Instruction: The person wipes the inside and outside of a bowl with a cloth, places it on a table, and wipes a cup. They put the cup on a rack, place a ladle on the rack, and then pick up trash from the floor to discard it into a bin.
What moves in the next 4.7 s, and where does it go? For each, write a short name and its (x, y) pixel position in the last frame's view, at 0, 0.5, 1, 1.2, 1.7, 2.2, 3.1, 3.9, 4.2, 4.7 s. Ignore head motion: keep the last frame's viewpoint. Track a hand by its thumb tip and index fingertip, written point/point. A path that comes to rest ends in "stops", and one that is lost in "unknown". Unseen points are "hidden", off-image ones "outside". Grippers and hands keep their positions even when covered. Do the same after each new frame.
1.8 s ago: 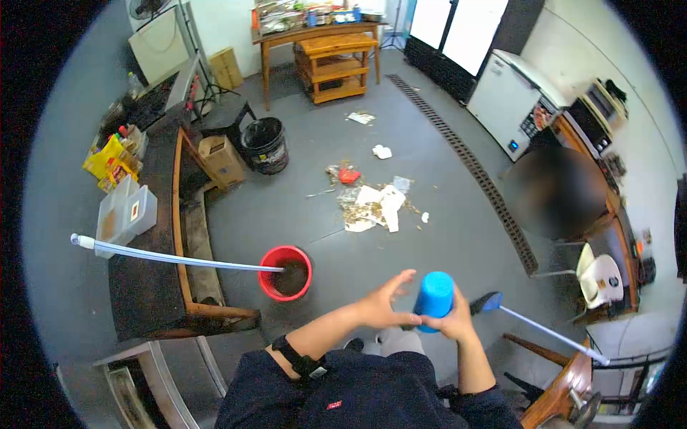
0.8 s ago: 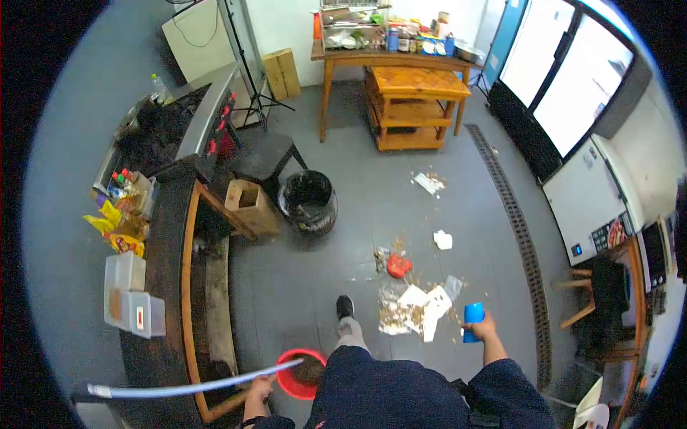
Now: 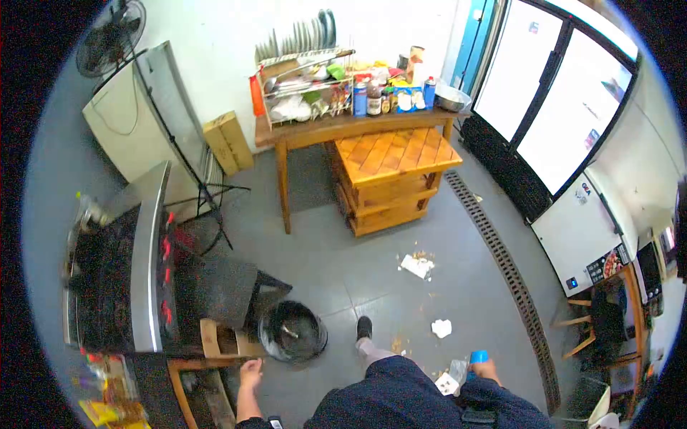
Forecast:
blue plastic cup: (479, 360) (424, 176) (314, 45) (294, 40) (325, 65) (323, 68) (316, 67) (324, 69) (321, 72) (321, 74)
left hand: (261, 359)/(260, 361) (271, 231)/(264, 229) (259, 137)/(257, 137) (258, 122)/(257, 121) (260, 122)/(259, 122) (266, 126)/(265, 126) (266, 131)/(265, 128) (277, 135)/(277, 134) stops
right hand: (470, 369)/(481, 365) (419, 184)/(435, 168) (311, 49)/(325, 39) (291, 44)/(305, 34) (321, 68)/(335, 59) (317, 71)/(335, 66) (315, 73)/(334, 62) (322, 65)/(329, 73) (327, 64)/(329, 79) (330, 71)/(328, 85)

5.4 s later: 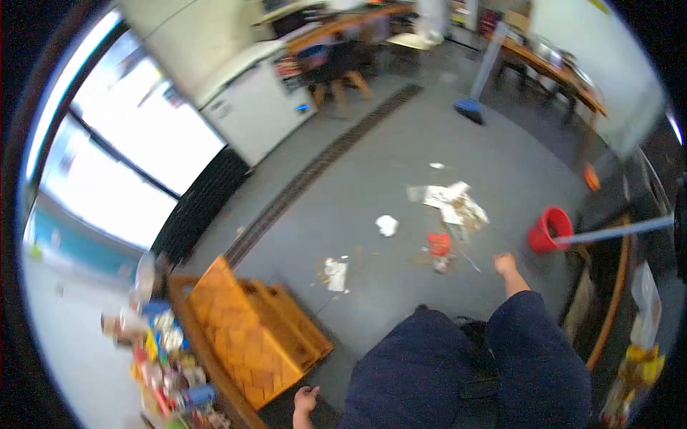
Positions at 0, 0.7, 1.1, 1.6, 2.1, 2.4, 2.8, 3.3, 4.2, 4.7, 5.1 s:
mop with a light blue handle: (612, 231) (612, 231) (612, 231) (612, 231) (612, 231) (612, 231) (612, 231) (612, 231) (586, 151) (615, 241) (604, 252)
left hand: (319, 389)/(309, 390) (389, 244)/(377, 242) (465, 195)/(456, 196) (521, 171)/(514, 169) (571, 156)/(564, 154) (566, 148)/(563, 145) (587, 155)/(583, 155) (576, 147)/(571, 146) (615, 159)/(615, 161) (630, 186)/(631, 192) (620, 181)/(618, 187)
right hand: (491, 261)/(496, 263) (519, 360)/(513, 366) (548, 328)/(543, 331) (538, 331)/(534, 332) (598, 287)/(596, 289) (573, 270)/(572, 273) (606, 236)/(604, 238) (660, 221)/(664, 233) (618, 172)/(621, 177) (627, 197)/(628, 199) (629, 206)/(628, 209)

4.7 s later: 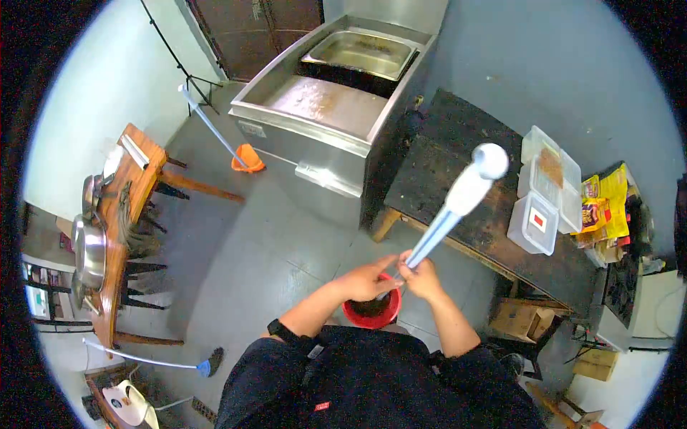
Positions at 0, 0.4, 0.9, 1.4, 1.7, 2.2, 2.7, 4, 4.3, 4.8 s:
mop with a light blue handle: (429, 241) (478, 320) (352, 406) (333, 391) (355, 352) (361, 347) (397, 352) hidden hidden hidden
left hand: (395, 281)/(393, 254) (340, 248)/(340, 235) (329, 253)/(333, 241) (322, 269)/(321, 261) (335, 271)/(341, 267) (345, 281)/(345, 281) (364, 299)/(363, 304) unknown
right hand: (401, 266)/(402, 260) (442, 298)/(444, 297) outside outside outside outside outside unknown

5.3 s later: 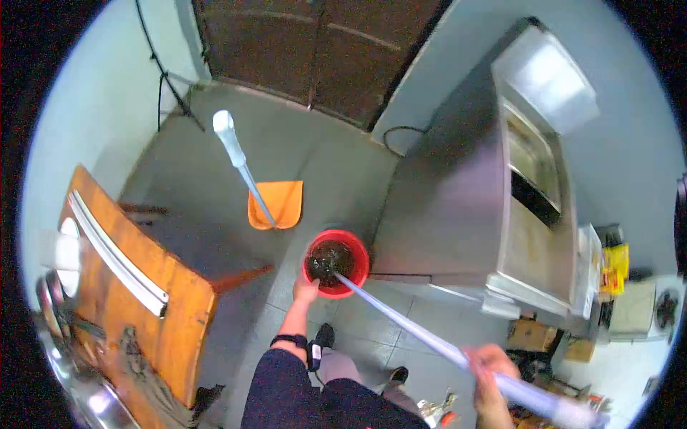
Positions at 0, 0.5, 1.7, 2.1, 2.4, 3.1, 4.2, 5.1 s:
mop with a light blue handle: (440, 345) (473, 245) (451, 269) stops
left hand: (319, 280)/(305, 276) (264, 355)/(255, 340) (301, 394)/(287, 370) (358, 369)/(349, 344) (345, 346)/(343, 334) (493, 375)/(492, 362) (546, 354)/(545, 346) unknown
right hand: (476, 370)/(475, 368) (509, 242)/(501, 248) (518, 338)/(544, 319) (449, 407)/(457, 404) outside outside outside unknown

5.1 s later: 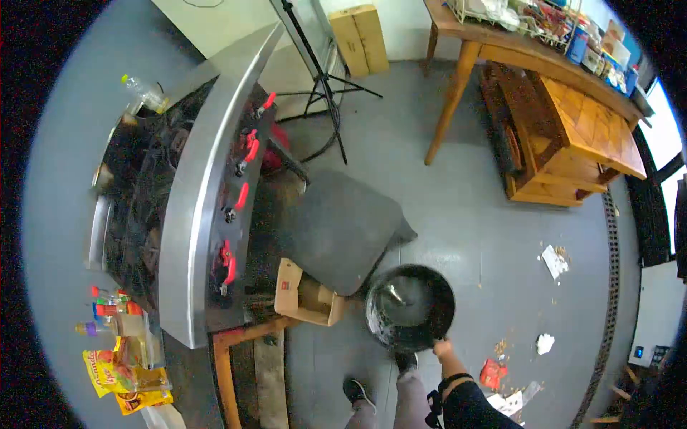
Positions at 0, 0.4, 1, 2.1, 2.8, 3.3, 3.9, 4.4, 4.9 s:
black trash bin: (418, 313) (423, 317) (445, 314) (311, 212) (307, 212) (307, 212) hidden hidden hidden

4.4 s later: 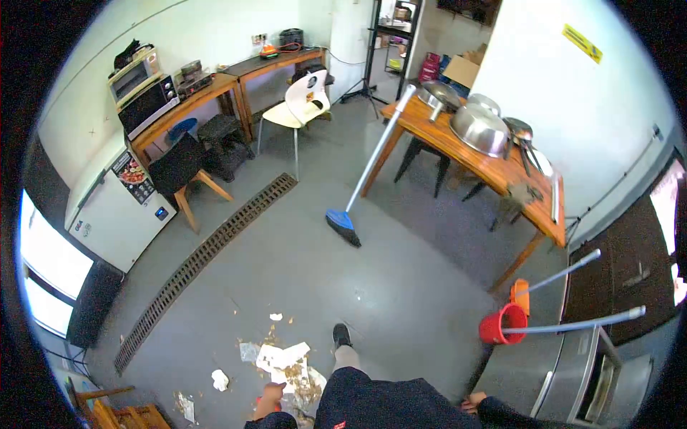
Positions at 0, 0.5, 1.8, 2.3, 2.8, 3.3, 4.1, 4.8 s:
left hand: (284, 383)/(283, 392) (280, 311)/(276, 310) (467, 111)/(459, 110) (473, 115)/(461, 115) (470, 115)/(459, 112) (475, 115)/(468, 112) (482, 120)/(474, 116) (480, 114)/(474, 117)
right hand: (467, 393)/(462, 396) (460, 299)/(459, 301) (509, 142)/(510, 145) (503, 128)/(508, 137) (499, 130)/(508, 138) (509, 128)/(520, 134) (512, 135)/(523, 142) (514, 140)/(521, 147)

